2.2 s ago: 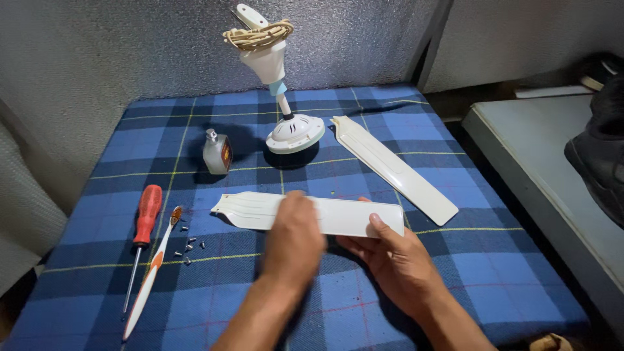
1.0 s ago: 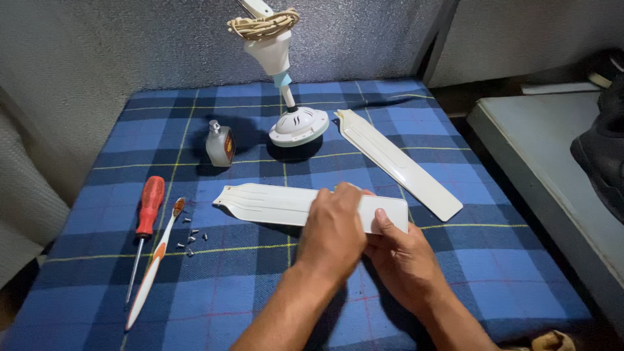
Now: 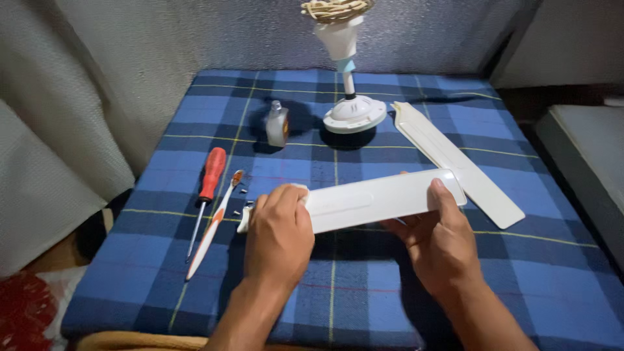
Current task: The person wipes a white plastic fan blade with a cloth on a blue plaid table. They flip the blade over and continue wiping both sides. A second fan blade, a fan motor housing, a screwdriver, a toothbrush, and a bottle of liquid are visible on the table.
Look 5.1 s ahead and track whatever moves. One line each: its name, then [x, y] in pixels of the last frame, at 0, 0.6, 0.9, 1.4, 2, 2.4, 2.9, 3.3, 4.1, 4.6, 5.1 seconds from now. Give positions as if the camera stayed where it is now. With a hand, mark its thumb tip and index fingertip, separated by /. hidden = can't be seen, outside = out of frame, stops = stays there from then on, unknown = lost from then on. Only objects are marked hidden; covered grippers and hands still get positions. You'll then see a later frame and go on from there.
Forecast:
white plastic fan blade: [353, 203] [367, 198] [382, 198] [367, 199] [362, 199] [362, 197] [358, 196] [351, 193] [364, 202] [351, 207] [351, 206]
small white cloth: [298, 193] [307, 198] [314, 202] [314, 202] [314, 202] [314, 202] [314, 202] [314, 202] [305, 196] [292, 198] [280, 202]
white and orange toothbrush: [215, 222] [215, 222] [217, 217] [221, 208] [232, 176] [227, 191] stops
bunch of small screws: [244, 203] [244, 203] [244, 203] [246, 198] [252, 172] stops
left hand: [298, 204]/[303, 194] [318, 202]/[310, 179] [261, 209]/[243, 172] [252, 201]/[236, 178] [239, 167]/[238, 158] [271, 197]/[261, 198] [251, 160]/[253, 164] [244, 163]/[248, 161] [322, 202]/[315, 182] [303, 198]/[303, 193] [306, 200]/[309, 201]
right hand: [437, 182]/[407, 179] [444, 180]/[414, 189] [433, 191]/[431, 193] [417, 197]/[416, 196] [413, 196]/[411, 195] [410, 196]/[410, 194] [407, 194]/[406, 194] [398, 193]/[399, 193] [387, 190]/[367, 191] [379, 192]/[352, 193] [381, 192]/[347, 188]

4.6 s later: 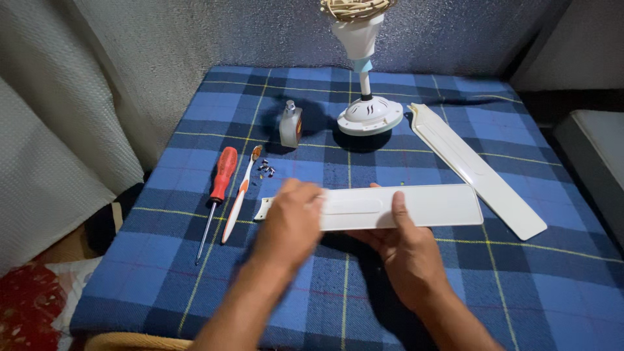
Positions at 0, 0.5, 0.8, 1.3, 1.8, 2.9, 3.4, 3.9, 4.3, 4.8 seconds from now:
white plastic fan blade: [371, 208] [371, 207] [357, 205] [371, 207] [397, 204] [395, 197] [392, 198] [387, 198] stops
small white cloth: [318, 198] [304, 201] [296, 203] [283, 205] [305, 205] hidden hidden hidden [347, 177] [298, 185]
left hand: [320, 196]/[320, 191] [324, 198]/[326, 199] [399, 212]/[400, 206] [275, 212]/[276, 205] [302, 215]/[300, 208] [295, 220]/[294, 218] [308, 201]/[305, 198] [294, 183]/[293, 188] [332, 181]/[333, 178] [288, 188]/[284, 187]
right hand: [402, 194]/[371, 193] [404, 193]/[366, 188] [426, 192]/[370, 210] [431, 195]/[376, 196] [358, 197]/[344, 189] [361, 188]/[348, 184] [359, 190]/[345, 184] [355, 192]/[344, 186] [354, 194]/[345, 194] [354, 191]/[343, 183]

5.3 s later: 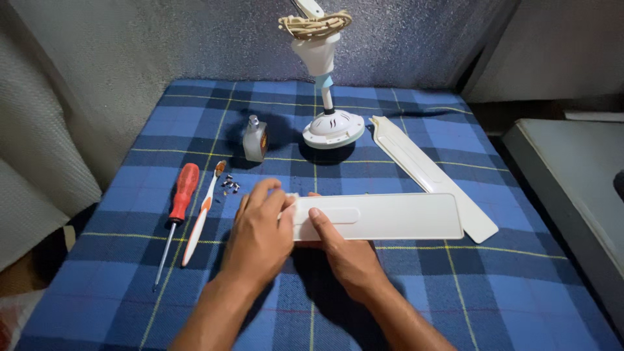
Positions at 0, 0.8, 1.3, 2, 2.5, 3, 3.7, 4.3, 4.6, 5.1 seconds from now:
small white cloth: [289, 206] [279, 215] [267, 214] [274, 209] [281, 209] [287, 208] hidden hidden hidden hidden
left hand: [292, 209]/[287, 203] [282, 211]/[280, 209] [273, 209]/[271, 209] [276, 206]/[275, 204] [269, 214]/[266, 209] [292, 205]/[291, 204] [245, 210]/[247, 209] [246, 205]/[251, 205] [258, 204]/[264, 201] [250, 204]/[258, 201]

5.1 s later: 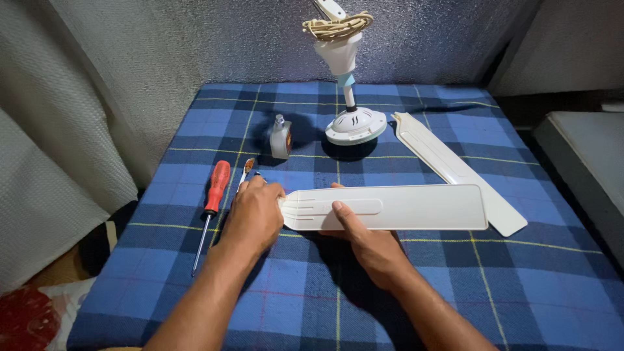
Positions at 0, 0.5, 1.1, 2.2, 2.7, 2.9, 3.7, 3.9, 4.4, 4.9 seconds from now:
small white cloth: hidden hidden hidden hidden hidden hidden hidden hidden [334, 202] [275, 200]
left hand: [275, 198]/[282, 195] [269, 198]/[273, 199] [298, 201]/[301, 197] [315, 204]/[314, 198] [283, 194]/[279, 192] [310, 185]/[307, 187] [299, 182]/[297, 184] [295, 186]/[294, 190] [333, 196]/[331, 192] [276, 202]/[275, 196]
right hand: [337, 204]/[333, 188] [340, 203]/[333, 191] [343, 198]/[335, 191] [366, 184]/[334, 194] [365, 184]/[340, 194] [365, 186]/[338, 193] [359, 190]/[336, 199] stops

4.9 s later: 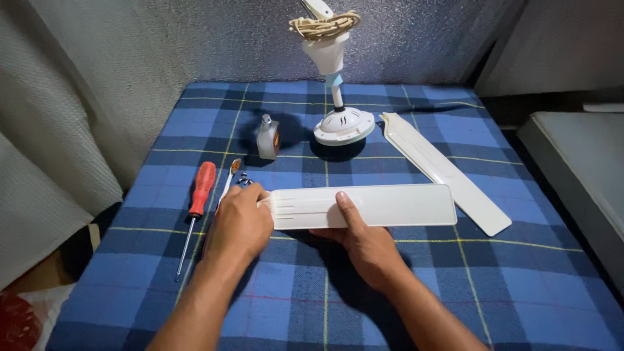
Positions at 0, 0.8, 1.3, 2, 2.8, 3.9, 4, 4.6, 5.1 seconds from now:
white plastic fan blade: [353, 207] [353, 206] [346, 214] [322, 220] [325, 220] [326, 217] [329, 219] stops
small white cloth: [263, 202] [261, 204] [264, 195] [343, 218] hidden hidden hidden hidden hidden
left hand: [264, 204]/[264, 198] [267, 204]/[263, 198] [270, 196]/[261, 183] [345, 222]/[346, 215] [283, 198]/[276, 198] [380, 233]/[381, 223] [341, 227]/[344, 217] [336, 216]/[336, 207] [423, 254]/[429, 230]
right hand: [345, 193]/[326, 203] [352, 198]/[330, 199] [442, 190]/[409, 205] [410, 203]/[381, 213] [417, 200]/[387, 207] [427, 196]/[384, 205] [422, 197]/[385, 205] [450, 190]/[384, 209] [456, 196]/[391, 205]

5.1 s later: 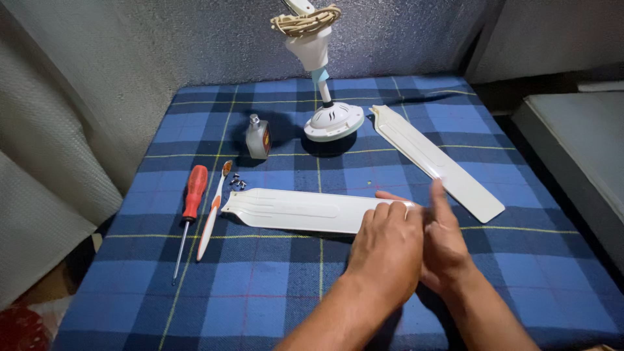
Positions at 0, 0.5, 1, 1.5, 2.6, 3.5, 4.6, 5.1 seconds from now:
white plastic fan blade: [320, 213] [320, 214] [317, 214] [316, 211] [313, 212] [314, 212] [353, 205] [351, 215]
small white cloth: hidden [314, 227] hidden hidden hidden hidden [237, 211] [258, 186]
left hand: [409, 244]/[414, 220] [306, 230]/[316, 217] [253, 212]/[254, 203] [362, 226]/[364, 222] [340, 216]/[340, 211] [242, 201]/[238, 198] [239, 212]/[239, 203] [261, 185]/[257, 180]
right hand: [439, 185]/[377, 198] [402, 198]/[381, 198] [398, 195]/[381, 202] [386, 204]/[377, 196] [384, 204]/[368, 202] [383, 199]/[367, 207] [465, 168]/[407, 183] [445, 192]/[413, 179]

